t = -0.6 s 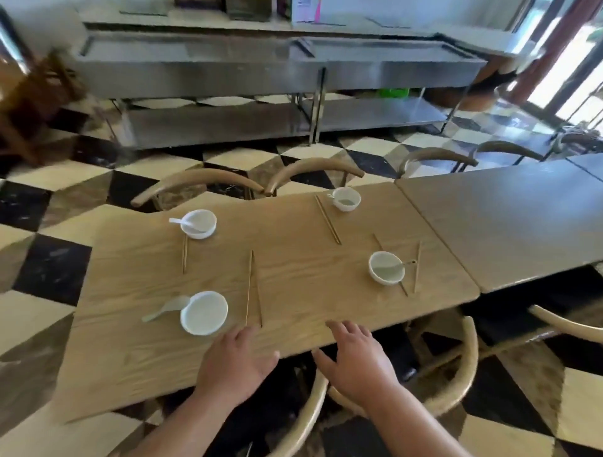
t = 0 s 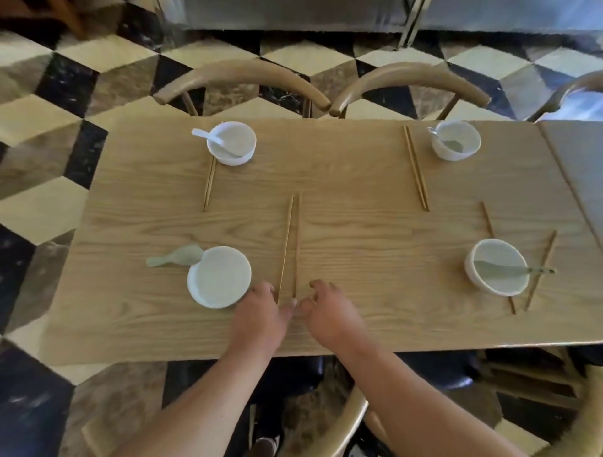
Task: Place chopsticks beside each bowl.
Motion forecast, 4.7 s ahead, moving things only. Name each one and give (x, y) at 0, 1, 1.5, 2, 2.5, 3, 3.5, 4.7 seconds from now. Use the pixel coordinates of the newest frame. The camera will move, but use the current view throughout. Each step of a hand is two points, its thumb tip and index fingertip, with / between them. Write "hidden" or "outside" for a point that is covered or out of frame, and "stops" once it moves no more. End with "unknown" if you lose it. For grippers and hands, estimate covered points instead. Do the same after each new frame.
pair of wooden chopsticks: (291, 249) (309, 247) (280, 250) (275, 260) stops
pale green soup spoon: (178, 257) (178, 257) (178, 257) (178, 257) (178, 257) (169, 258) (204, 237) (222, 280)
left hand: (294, 298)/(273, 292) (288, 310)/(280, 305) (270, 302)/(269, 296) (267, 306)/(269, 305) (227, 310)/(211, 345) (167, 255)/(173, 262) (200, 249)/(203, 252) (195, 293)/(191, 272)
right hand: (308, 298)/(312, 287) (327, 282)/(333, 282) (280, 300)/(279, 299) (283, 305)/(280, 308) (265, 268)/(266, 273) (177, 262)/(181, 252) (204, 235)/(207, 227) (252, 279)/(247, 276)

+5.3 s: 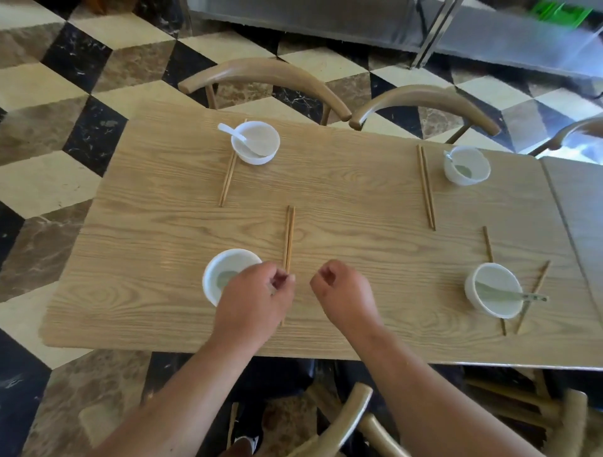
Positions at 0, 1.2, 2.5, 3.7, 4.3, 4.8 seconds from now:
wooden chopstick: (494, 273) (502, 276) (513, 278) (509, 285) (531, 287) (531, 287)
wooden chopstick: (533, 297) (565, 300) (545, 294) (518, 285) (528, 286) (528, 286)
left hand: (291, 275)/(289, 285) (516, 324)/(511, 329) (536, 322)/(526, 324) (523, 326)/(530, 330) (532, 327)/(531, 353) (487, 302)/(468, 280)
right hand: (316, 277)/(317, 283) (541, 306)/(550, 310) (547, 322)/(543, 320) (530, 329)/(528, 334) (556, 301)/(552, 309) (524, 291)/(508, 278)

